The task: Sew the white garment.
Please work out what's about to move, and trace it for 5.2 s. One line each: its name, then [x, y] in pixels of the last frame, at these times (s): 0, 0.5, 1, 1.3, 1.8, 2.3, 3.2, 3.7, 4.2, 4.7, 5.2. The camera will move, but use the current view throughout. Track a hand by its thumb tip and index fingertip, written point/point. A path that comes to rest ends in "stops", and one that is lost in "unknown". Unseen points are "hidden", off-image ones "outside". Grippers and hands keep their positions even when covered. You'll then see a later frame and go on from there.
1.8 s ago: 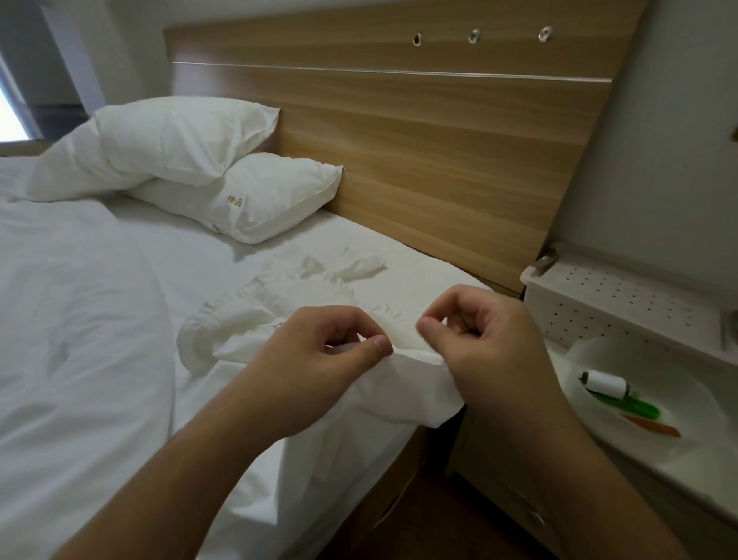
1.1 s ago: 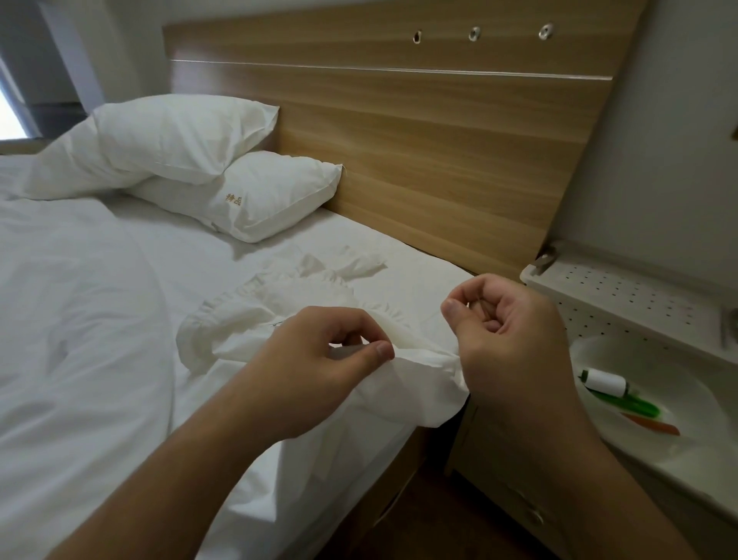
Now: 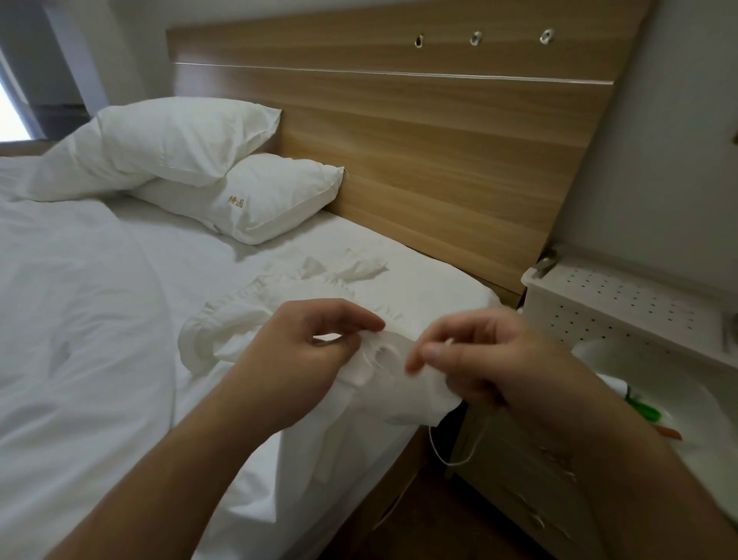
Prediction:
white garment: [352, 387] [354, 389] [350, 386] [351, 386] [349, 385] [345, 378] [347, 379] [346, 378] [347, 380] [341, 375] [342, 381]
sewing needle with white thread: [445, 344] [423, 337] [427, 333] [431, 331] [458, 315] [466, 315] [482, 313] [427, 379] [409, 395] [391, 413] [387, 424]
left hand: [350, 332]/[385, 327] [373, 344]/[381, 353] [369, 338]/[377, 355] [370, 338]/[377, 355] [370, 335]/[377, 353] [357, 321]/[370, 340] [359, 325]/[368, 342] [356, 321]/[368, 337] [362, 322]/[370, 337] [344, 317]/[357, 330] [370, 335]/[363, 349]
right hand: [417, 352]/[413, 371] [392, 340]/[393, 354] [384, 343]/[392, 351] [398, 342]/[405, 352] [431, 330]/[426, 317] [414, 406]/[416, 423] [489, 276]/[470, 303] [432, 373]/[425, 402] [401, 359]/[397, 383] [405, 466]/[402, 509] [406, 440]/[406, 484]

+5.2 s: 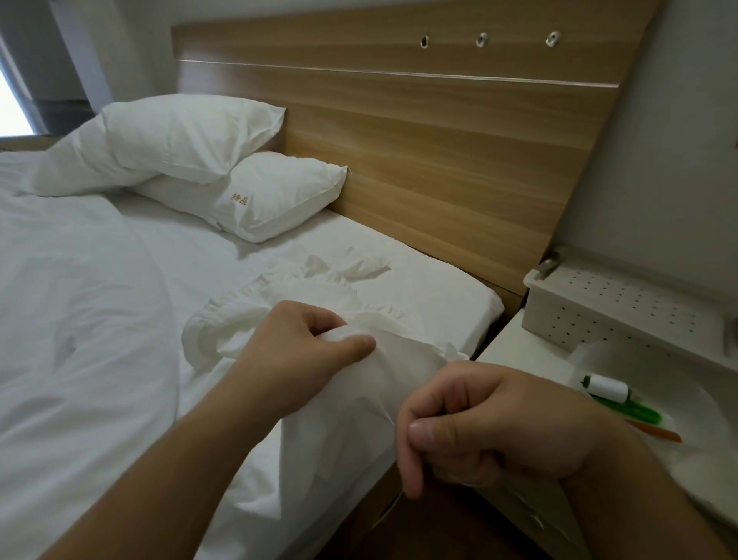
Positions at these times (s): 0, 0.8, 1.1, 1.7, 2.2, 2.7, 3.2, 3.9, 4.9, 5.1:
sewing needle with white thread: [392, 421] hidden hidden hidden [462, 311] [472, 311] [438, 319] [390, 330] [415, 367] [402, 333]
left hand: [375, 334]/[367, 347] [380, 325]/[386, 335] [379, 347]/[387, 349] [369, 353]/[386, 353] [369, 356]/[384, 352] [368, 351]/[387, 354] [373, 333]/[385, 347] [366, 319]/[383, 334] [357, 306]/[369, 323] [359, 308]/[371, 320]
right hand: [411, 437]/[410, 481] [402, 328]/[397, 313] [409, 320]/[404, 332] [411, 321]/[413, 327] [427, 318]/[428, 331] [431, 315]/[427, 309] [380, 358]/[383, 358] [385, 352]/[393, 362] [410, 365]/[408, 387] [407, 328]/[407, 337]

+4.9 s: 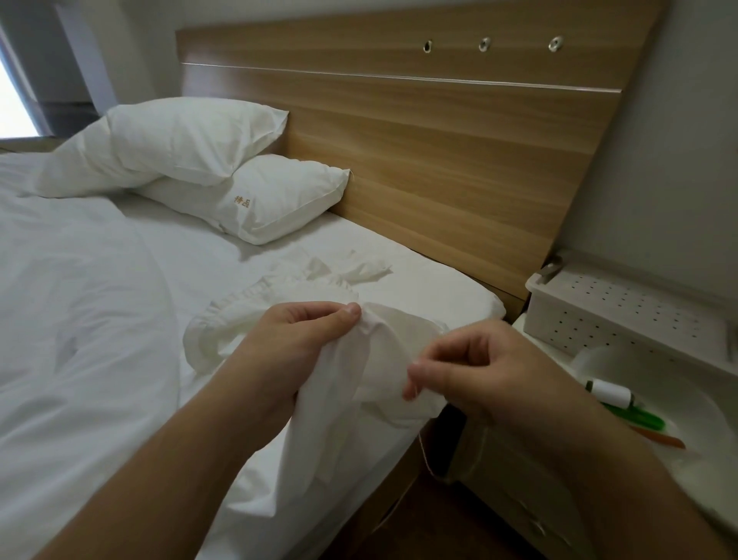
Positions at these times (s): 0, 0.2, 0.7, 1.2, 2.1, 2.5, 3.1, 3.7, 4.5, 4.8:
sewing needle with white thread: [417, 372] [405, 337] [451, 317] [523, 317] [438, 328] [397, 333] [397, 327] [390, 390] [446, 340] [470, 405]
left hand: [359, 310]/[372, 326] [361, 312]/[373, 324] [344, 301]/[354, 313] [339, 296]/[350, 310] [374, 320]/[392, 329] [366, 313]/[382, 326] [368, 315]/[381, 328] [355, 306]/[367, 319] [342, 296]/[353, 305] [370, 319]/[386, 335]
right hand: [413, 370]/[410, 391] [409, 332]/[409, 341] [460, 299]/[441, 329] [478, 309]/[485, 306] [381, 340]/[383, 350] [394, 344]/[407, 348] [408, 333]/[403, 336] [402, 397]/[405, 403] [436, 342]/[453, 377] [424, 325]/[412, 302]

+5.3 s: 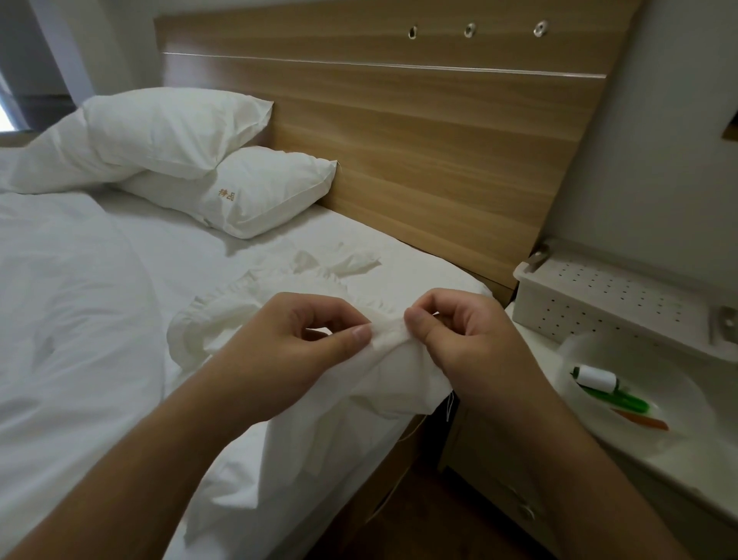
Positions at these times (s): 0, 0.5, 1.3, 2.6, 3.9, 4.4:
sewing needle with white thread: [438, 314] [442, 315] [449, 315] hidden [384, 324] [382, 328]
right hand: [407, 310]/[402, 332] [367, 336]/[386, 341] [418, 323]/[419, 334] [375, 339]/[389, 341] [390, 323]/[390, 341] [390, 326]/[391, 342]

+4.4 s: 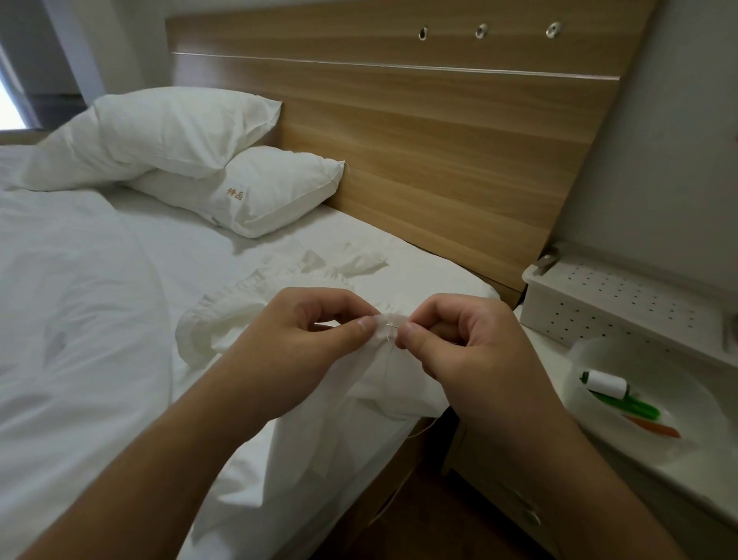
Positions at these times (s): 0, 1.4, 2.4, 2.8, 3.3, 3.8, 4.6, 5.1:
white garment: [346, 373] [369, 385] [366, 390] [364, 391] [365, 393] [363, 394] [357, 395] [357, 393]
sewing needle with white thread: [393, 329] [434, 343] [402, 332] [400, 338] [403, 342] [401, 342] [402, 345] [401, 338]
left hand: [370, 320]/[387, 333] [382, 329]/[391, 339] [380, 331]/[388, 344] [378, 332]/[385, 352] [376, 337]/[384, 357] [376, 336]/[384, 358] [390, 336]/[388, 360] [393, 335]/[397, 352]
right hand: [401, 328]/[401, 344] [399, 333]/[408, 339] [405, 339]/[402, 349] [404, 343]/[397, 355] [409, 349]/[398, 359] [414, 348]/[395, 359] [408, 348]/[397, 356] [401, 343]/[385, 319]

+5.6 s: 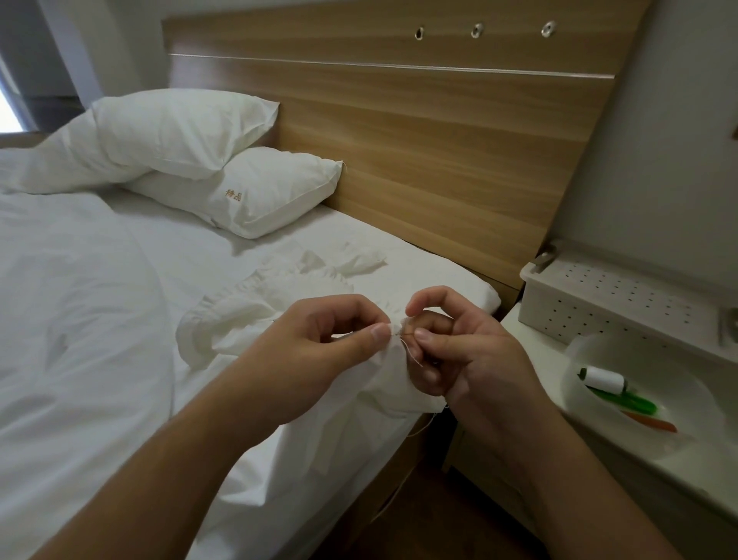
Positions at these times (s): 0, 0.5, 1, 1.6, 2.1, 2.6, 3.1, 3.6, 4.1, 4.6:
sewing needle with white thread: [405, 337] [394, 337] [404, 328] [416, 317] [431, 307] [443, 298] hidden hidden hidden hidden
left hand: [387, 326]/[390, 344] [385, 321]/[390, 349] [378, 329]/[383, 351] [370, 333]/[376, 347] [363, 328]/[370, 348] [397, 338]/[406, 356] [386, 339]/[392, 359] stops
right hand: [417, 340]/[403, 317] [409, 322]/[397, 312] [379, 339]/[376, 326] [438, 294]/[428, 299] [384, 354]/[399, 336] [444, 287]/[434, 311] [438, 317]/[420, 298] [424, 309]/[423, 327] [442, 307]/[443, 276] [416, 312]/[415, 333]

